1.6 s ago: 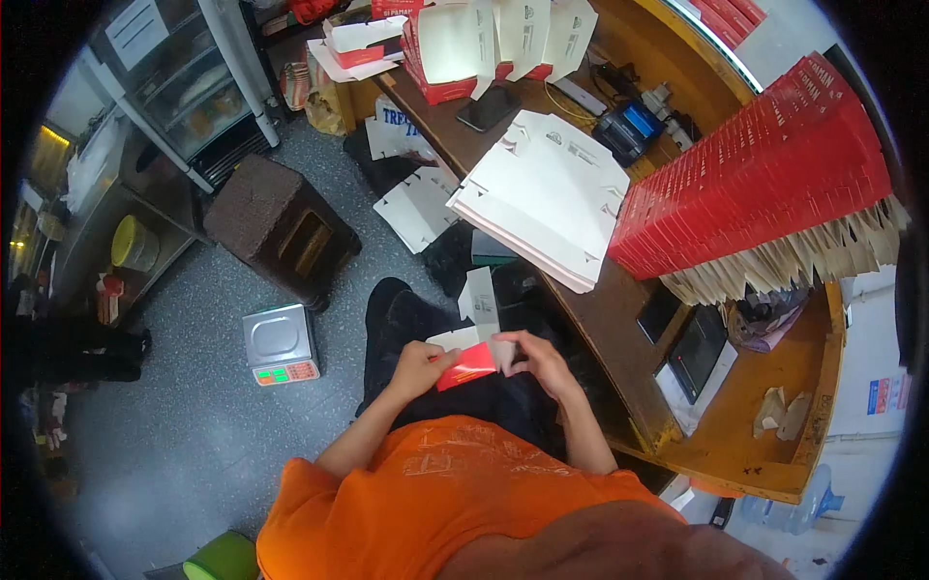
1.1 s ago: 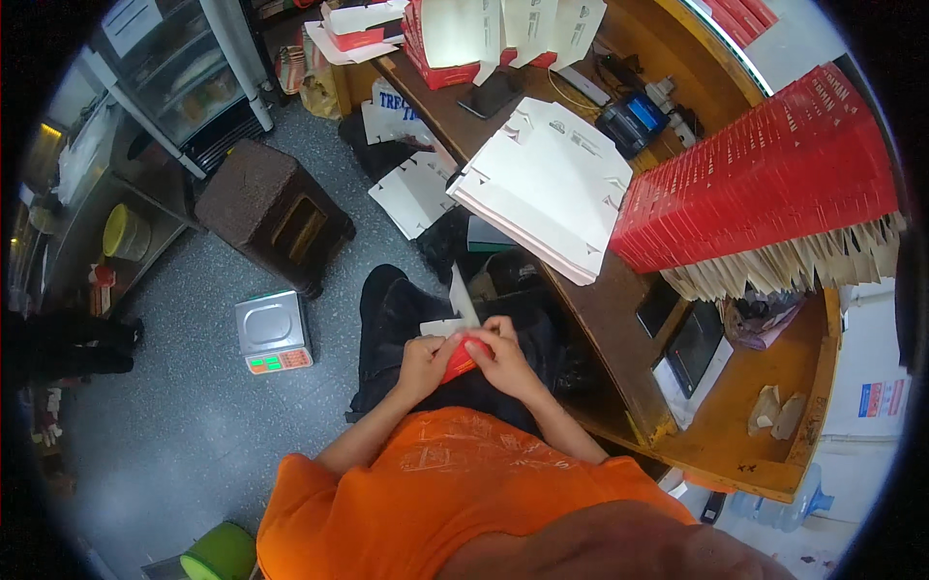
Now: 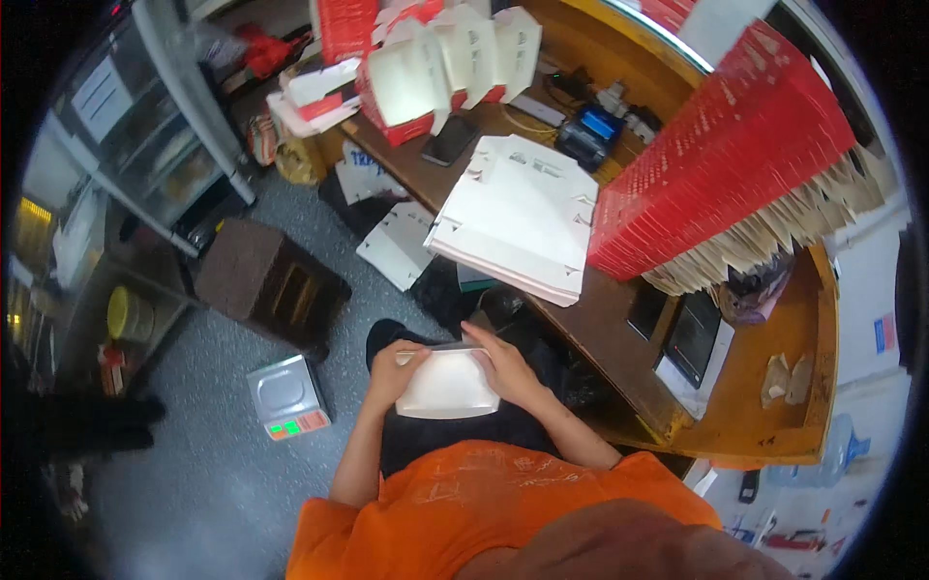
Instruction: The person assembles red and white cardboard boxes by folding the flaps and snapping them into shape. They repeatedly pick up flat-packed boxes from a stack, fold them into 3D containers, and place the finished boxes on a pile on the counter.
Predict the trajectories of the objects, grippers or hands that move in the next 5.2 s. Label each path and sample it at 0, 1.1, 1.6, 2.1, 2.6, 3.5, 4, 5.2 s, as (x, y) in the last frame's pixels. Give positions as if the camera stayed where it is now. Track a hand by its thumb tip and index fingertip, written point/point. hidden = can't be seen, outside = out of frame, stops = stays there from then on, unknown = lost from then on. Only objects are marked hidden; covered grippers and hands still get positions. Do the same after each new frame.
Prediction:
red and white cardboard box: (447, 381) (827, 65) (833, 74) (833, 83) (820, 72) (827, 88) (848, 115) (848, 115)
left hand: (424, 350)/(421, 349) (811, 52)/(786, 21) (811, 61)/(816, 43) unknown

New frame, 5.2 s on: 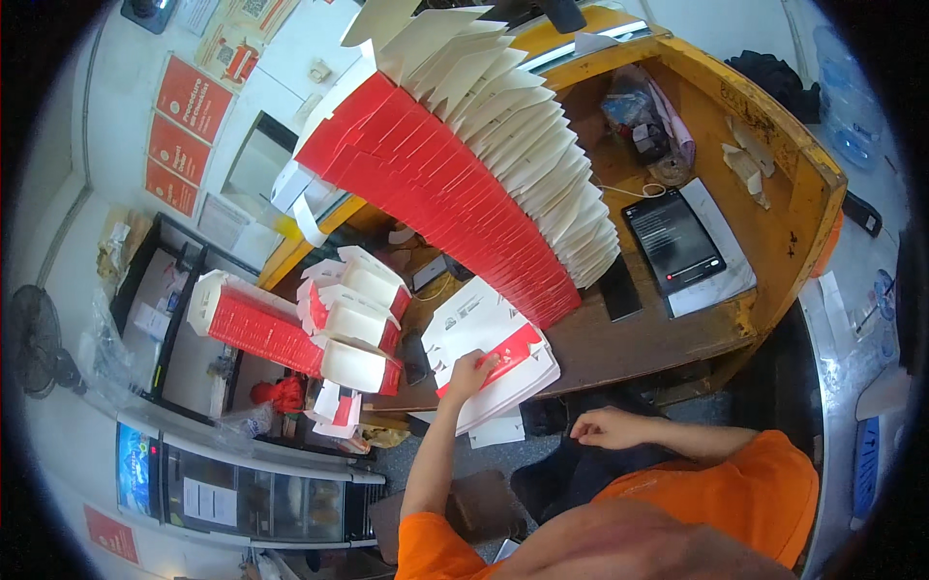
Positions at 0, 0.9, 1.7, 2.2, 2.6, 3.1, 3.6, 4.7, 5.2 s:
red and white cardboard box: (486, 348) (454, 350) (496, 445) (444, 468) (494, 494) (534, 484) (543, 477) hidden (537, 471)
left hand: (493, 356)/(487, 364) (442, 415)/(443, 411) (505, 469)/(513, 464) (479, 496)/(473, 478) (488, 493)/(497, 490) (553, 485)/(559, 479) (549, 521)/(557, 508) (543, 485)/(534, 477) (568, 477)/(524, 467)
right hand: (582, 441)/(575, 434) (523, 440)/(517, 387) (556, 498)/(529, 486) (525, 497)/(493, 485) (533, 495)/(514, 477) (557, 485)/(569, 479) (564, 431)/(561, 445) (546, 480)/(543, 477) (535, 463)/(531, 463)

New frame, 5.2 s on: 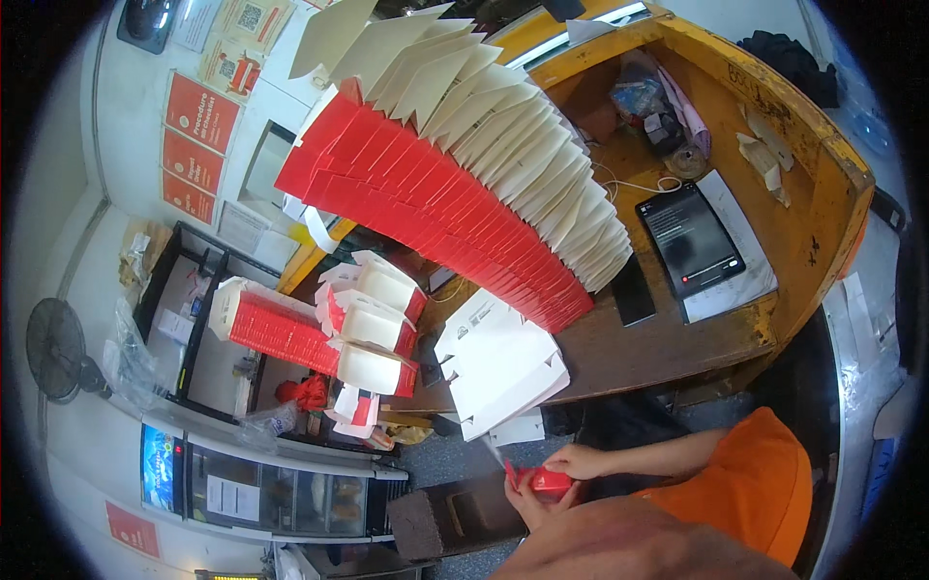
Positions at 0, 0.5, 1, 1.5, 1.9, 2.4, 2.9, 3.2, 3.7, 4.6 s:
red and white cardboard box: (543, 478) (549, 498) (521, 483) (555, 481) (553, 482) (553, 486) (557, 491) (558, 490) (564, 477) (343, 437)
left hand: (576, 484)/(532, 473) (556, 507)/(548, 493) (517, 511)/(508, 505) (550, 495)/(558, 503) (558, 497)/(566, 502) (548, 497)/(561, 501) (554, 495)/(561, 504) (537, 489)/(549, 489) (540, 498)/(552, 497) (247, 437)/(267, 403)
right hand: (544, 468)/(542, 467) (539, 486)/(539, 485) (555, 462)/(556, 467) (553, 469)/(548, 477) (560, 484)/(546, 474) (557, 492)/(546, 484) (558, 493)/(550, 492) (565, 479)/(557, 480) (577, 460)/(553, 451) (400, 496)/(293, 505)

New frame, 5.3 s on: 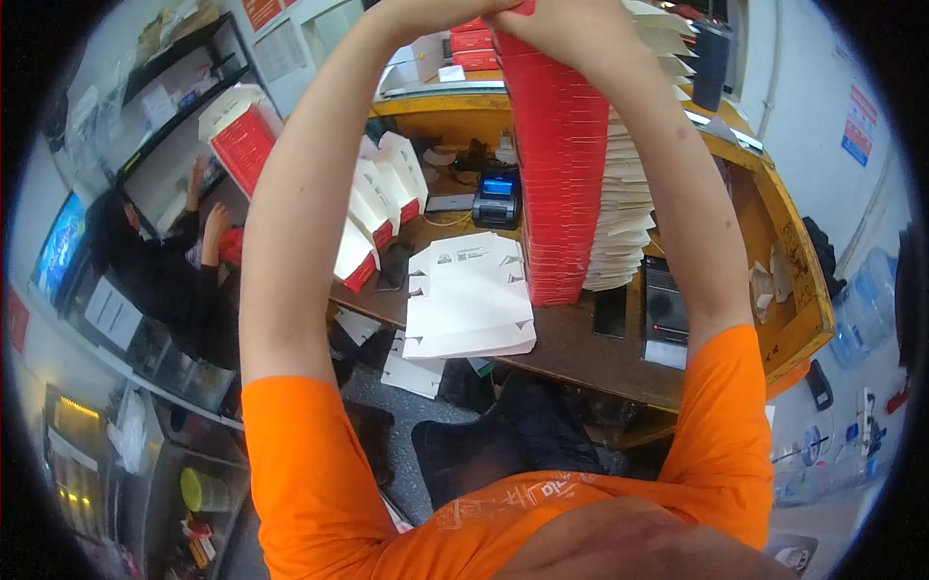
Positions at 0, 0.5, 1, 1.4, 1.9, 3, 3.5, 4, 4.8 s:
red and white cardboard box: (520, 9) outside (586, 3) outside (584, 2) (562, 28) stops
red and white cardboard box: (467, 293) (467, 293) (467, 293) (467, 293) (467, 293) (464, 283) (483, 277) (453, 450) (446, 447)
left hand: outside/(501, 4) (523, 24)/(508, 11) (525, 22)/(566, 0) outside (574, 31)/(576, 22) (466, 338)/(469, 321) (457, 367)/(475, 337) (456, 424)/(465, 424) (489, 431)/(496, 428)
right hand: outside (554, 38)/(553, 39) (551, 50)/(548, 41) (555, 10)/outside (556, 45)/(540, 35) (516, 390)/(510, 382) (505, 427)/(500, 397) (493, 449)/(478, 428) (491, 427)/(503, 428)

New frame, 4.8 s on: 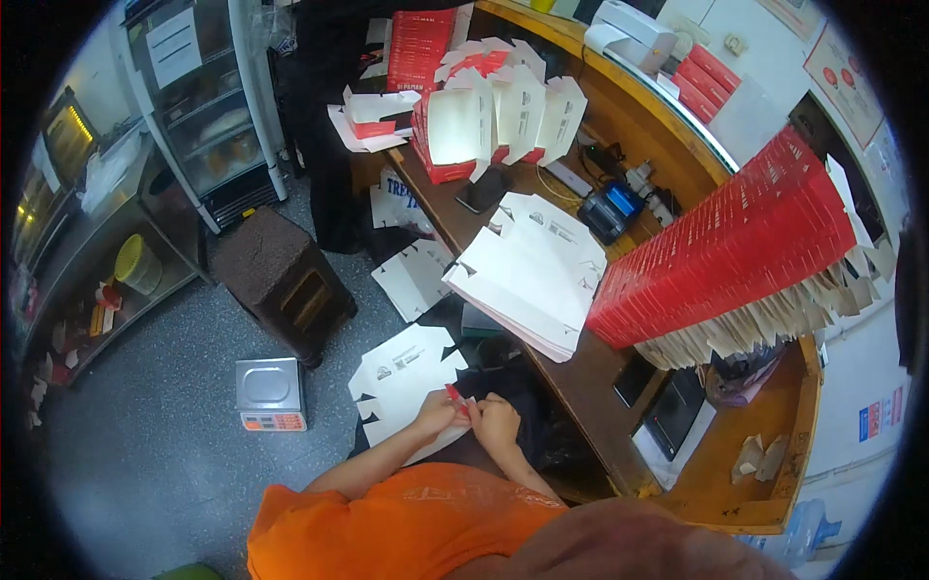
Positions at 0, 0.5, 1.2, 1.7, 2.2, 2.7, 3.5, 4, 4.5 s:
red and white cardboard box: (411, 386) (418, 425) (423, 401) (436, 400) (448, 381) (445, 414) (456, 398) (455, 404) (440, 398)
left hand: (462, 401)/(469, 402) (421, 433)/(433, 426) (424, 411)/(425, 412) (442, 399)/(435, 382) (471, 420)/(457, 378) (440, 455)/(457, 415) (433, 431)/(429, 414) (450, 417)/(434, 427) (418, 385)/(401, 370)
right hand: (469, 400)/(476, 408) (486, 390)/(477, 392) (467, 430)/(468, 421) (465, 403)/(466, 399) (470, 388)/(465, 380) (466, 392)/(464, 390) (496, 393)/(490, 389) (467, 410)/(464, 395) (479, 414)/(459, 404)

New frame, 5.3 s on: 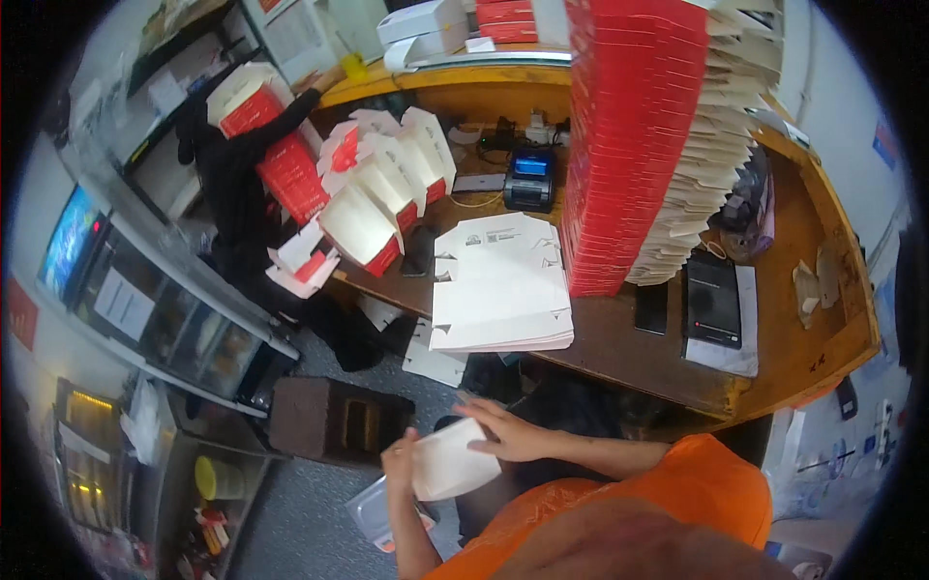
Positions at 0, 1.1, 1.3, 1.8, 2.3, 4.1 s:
red and white cardboard box: (453, 458) outside outside outside outside hidden
left hand: (413, 430)/(423, 444) outside outside outside outside outside

